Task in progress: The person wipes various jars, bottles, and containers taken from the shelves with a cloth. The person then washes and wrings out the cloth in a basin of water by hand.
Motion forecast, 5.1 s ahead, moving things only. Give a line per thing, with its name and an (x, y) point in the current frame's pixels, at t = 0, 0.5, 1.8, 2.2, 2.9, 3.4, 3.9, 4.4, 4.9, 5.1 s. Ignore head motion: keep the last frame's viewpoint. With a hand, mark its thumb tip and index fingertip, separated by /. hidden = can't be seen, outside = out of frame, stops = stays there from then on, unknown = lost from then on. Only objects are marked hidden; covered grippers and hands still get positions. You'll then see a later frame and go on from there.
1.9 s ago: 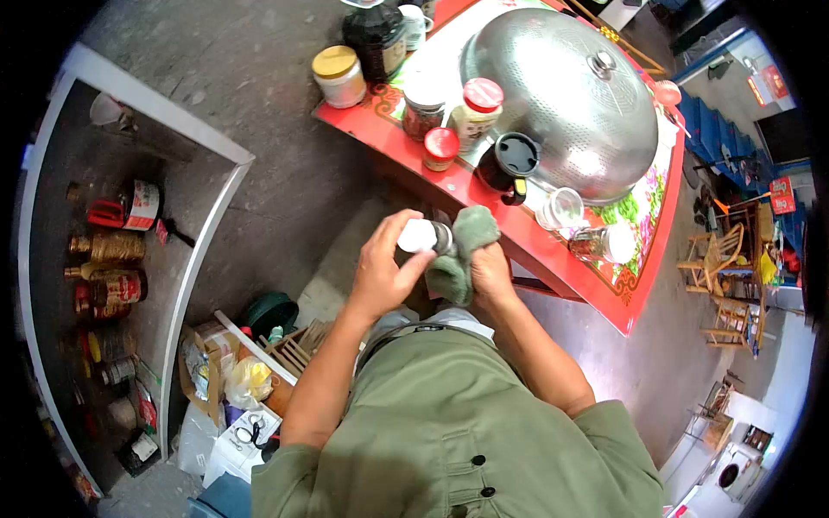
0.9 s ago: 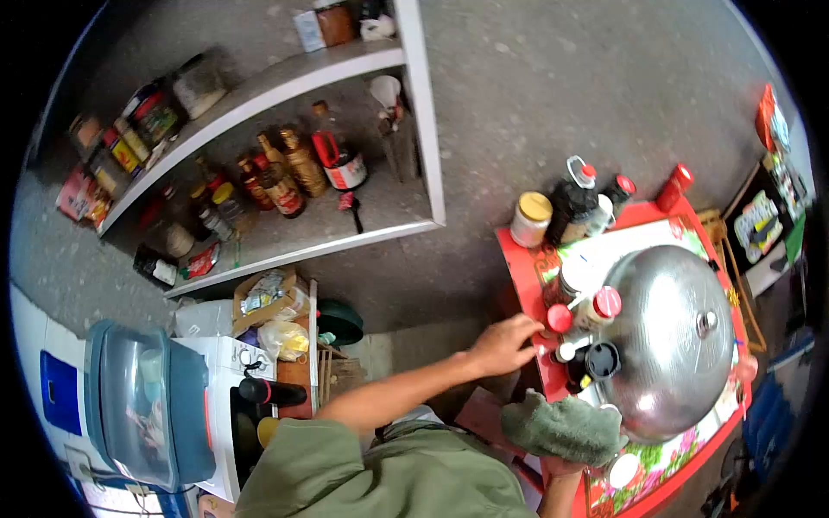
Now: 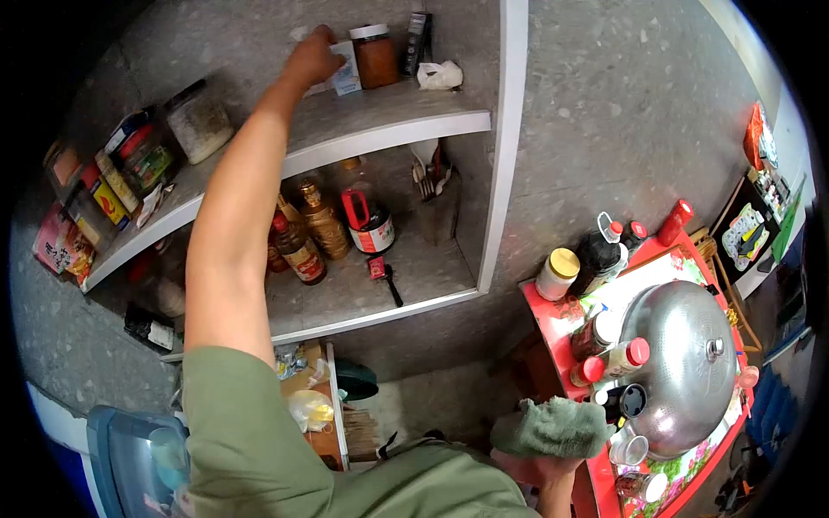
green cloth: (552, 429) (543, 412) (548, 406) (585, 425) (523, 428) (577, 430) (590, 422) (612, 465) (613, 505) (607, 509)
small white and blue box: (345, 69) (314, 75) (555, 459) (520, 425) (527, 412) (531, 403) (564, 438) (607, 483) (619, 449) (621, 445)
left hand: (341, 60)/(332, 33) (301, 60)/(280, 30) (560, 464)/(567, 447) (539, 430)/(534, 404) (535, 449)/(542, 421) (518, 396)/(528, 381) (568, 432)/(564, 419) (608, 495)/(617, 470) (615, 459)/(627, 443) (609, 454)/(627, 435)
right hand: (606, 427)/(568, 402) (582, 399)/(547, 384) (548, 422)/(540, 401) (561, 445)/(572, 412) (553, 417)/(548, 396) (570, 414)/(572, 395) (577, 423)/(578, 411) (599, 473)/(605, 451) (627, 493)/(621, 489) (634, 497)/(623, 490)

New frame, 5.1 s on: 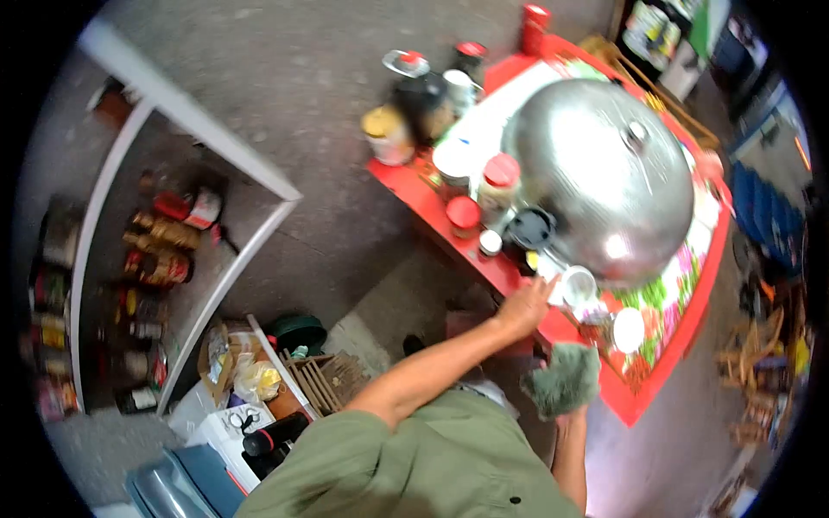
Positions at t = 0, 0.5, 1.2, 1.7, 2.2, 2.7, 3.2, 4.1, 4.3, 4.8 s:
green cloth: (563, 379) (532, 354) (407, 322) (370, 305) (327, 240) (398, 276) (318, 315) (324, 295) (359, 254) (294, 293)
small white and blue box: (552, 290) (523, 302) stops
jar of orange paste with white lid: (111, 104) (111, 104) (122, 104) (69, 142) (276, 240) (350, 307) (353, 316) (357, 330) (339, 328) (323, 333)
left hand: (542, 304)/(554, 275) (471, 317)/(478, 293) (122, 79)/(89, 100) (63, 140)/(69, 138) (280, 264)/(236, 225) (375, 329)/(306, 282) (364, 339)/(328, 292) (367, 344)/(335, 303) (349, 354)/(304, 306) (318, 370)/(307, 307)
right hand: (596, 356)/(576, 349) (560, 327)/(535, 325) (443, 298)/(404, 288) (422, 261)/(357, 267) (318, 226)/(286, 231) (364, 282)/(361, 267) (327, 282)/(328, 263) (316, 248)/(331, 247) (364, 229)/(361, 241) (308, 314)/(291, 286)

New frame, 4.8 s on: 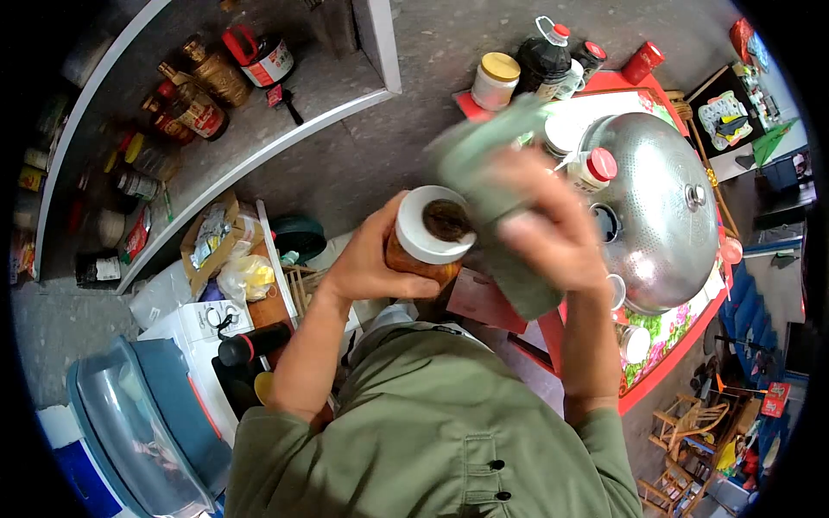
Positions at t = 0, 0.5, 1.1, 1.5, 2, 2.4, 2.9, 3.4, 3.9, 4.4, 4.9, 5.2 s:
green cloth: (492, 181) (458, 168) (473, 233) (458, 170) (487, 186) (481, 164) (493, 198) (468, 160) (502, 177) (544, 201) (549, 207) (553, 209)
jar of orange paste with white lid: (429, 241) (443, 251) (443, 294) (466, 224) (464, 247) (476, 221) (460, 264) (466, 210) (479, 223) (499, 215) (502, 185) (507, 219)
left hand: (435, 283)/(437, 205) (468, 256)/(469, 201) (473, 282)/(490, 230) (481, 237)/(446, 190) (423, 211)/(481, 208) (475, 253)/(463, 178) (413, 215)/(497, 233) (470, 239)/(452, 166) (483, 253)/(458, 171) (508, 257)/(485, 175) (496, 229)/(465, 139) (507, 248)/(487, 168)
right hand: (509, 212)/(482, 172) (458, 202)/(470, 185) (493, 248)/(472, 218) (472, 180)/(471, 160) (522, 190)/(506, 168) (514, 151)/(495, 145) (538, 191)/(509, 173) (507, 145)/(490, 138) (550, 164)/(527, 146) (536, 198)/(517, 173) (527, 204)/(527, 184) (539, 194)/(508, 175)

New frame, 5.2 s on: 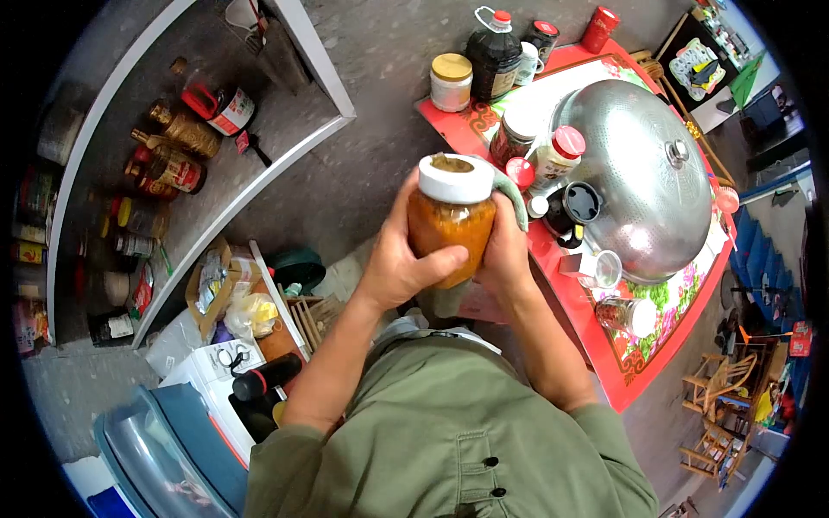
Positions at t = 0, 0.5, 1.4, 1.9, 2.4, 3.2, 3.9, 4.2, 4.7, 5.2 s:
green cloth: (512, 201) (472, 331) (598, 378) (604, 358) (468, 211) (351, 197) (371, 474) outside outside outside
jar of orange paste with white lid: (452, 223) (509, 259) (609, 323) (612, 316) (612, 316) (612, 316) hidden hidden hidden hidden
left hand: (458, 251)/(432, 175) (511, 297)/(495, 222) (600, 344)/(614, 302) (586, 331)/(592, 304) (415, 228)/(425, 203) (315, 200)/(307, 175) (375, 508)/(356, 498) outside outside outside
right hand: (493, 188)/(460, 177) (514, 245)/(482, 238) (616, 367)/(613, 359) (624, 376)/(615, 344) (494, 216)/(483, 198) (394, 165)/(386, 145) (358, 440)/(342, 433) outside outside outside

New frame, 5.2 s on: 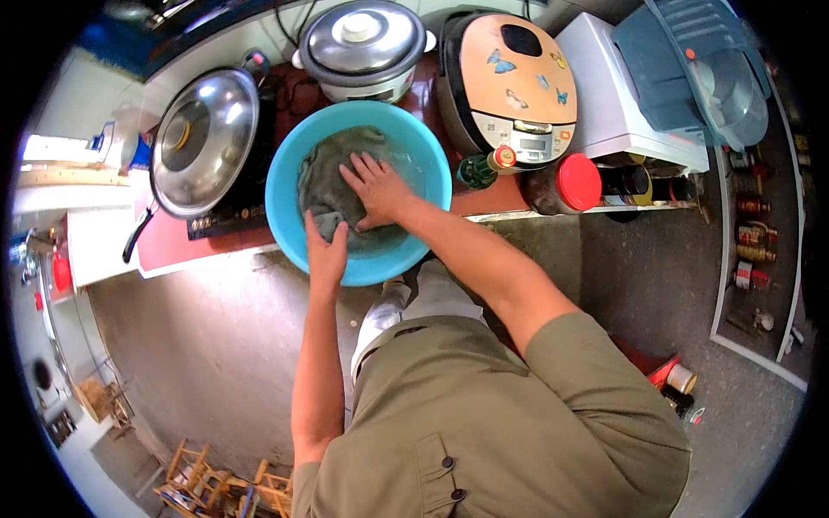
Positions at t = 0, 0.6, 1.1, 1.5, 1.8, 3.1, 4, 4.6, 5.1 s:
green cloth: (339, 185) (331, 197) (341, 207) (317, 209) (317, 199) (317, 208) (335, 208) (323, 202) (343, 207)
left hand: (347, 224)/(315, 209) (308, 176)/(336, 174) (314, 199)/(327, 198) (303, 183)/(328, 186) (305, 171)/(338, 175) (306, 180)/(333, 179) (321, 179)/(342, 184) (313, 184)/(336, 180) (321, 201)/(328, 207)
right hand: (362, 220)/(348, 165) (299, 247)/(311, 239) (333, 177)/(347, 175) (326, 227)/(324, 210) (302, 240)/(306, 222) (301, 254)/(302, 231) (346, 222)/(339, 201) (314, 213)/(330, 194) (368, 204)/(368, 187)

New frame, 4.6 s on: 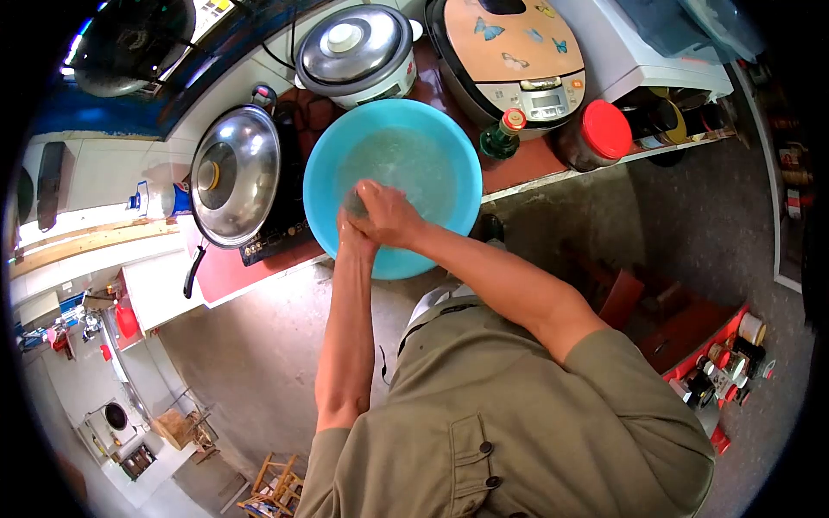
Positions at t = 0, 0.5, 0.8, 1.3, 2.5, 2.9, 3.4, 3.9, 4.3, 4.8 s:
green cloth: (356, 205) (380, 205) (368, 219) (365, 192) (346, 167) (353, 173) (359, 239) (360, 213) (363, 205) (370, 206)
left hand: (344, 191)/(366, 182) (355, 204)/(366, 209) (347, 183)/(383, 182) (341, 180)/(381, 173) (384, 189)/(367, 170) (393, 202)/(341, 160) (381, 224)/(372, 219) (386, 208)/(382, 203) (383, 209)/(374, 208) (384, 210)/(376, 207)
right hand: (347, 217)/(358, 196) (403, 197)/(400, 182) (383, 232)/(368, 223) (354, 203)/(364, 176) (329, 175)/(331, 173) (330, 179)/(339, 179) (323, 221)/(313, 220) (310, 202)/(300, 207) (319, 180)/(312, 189) (326, 175)/(319, 184)

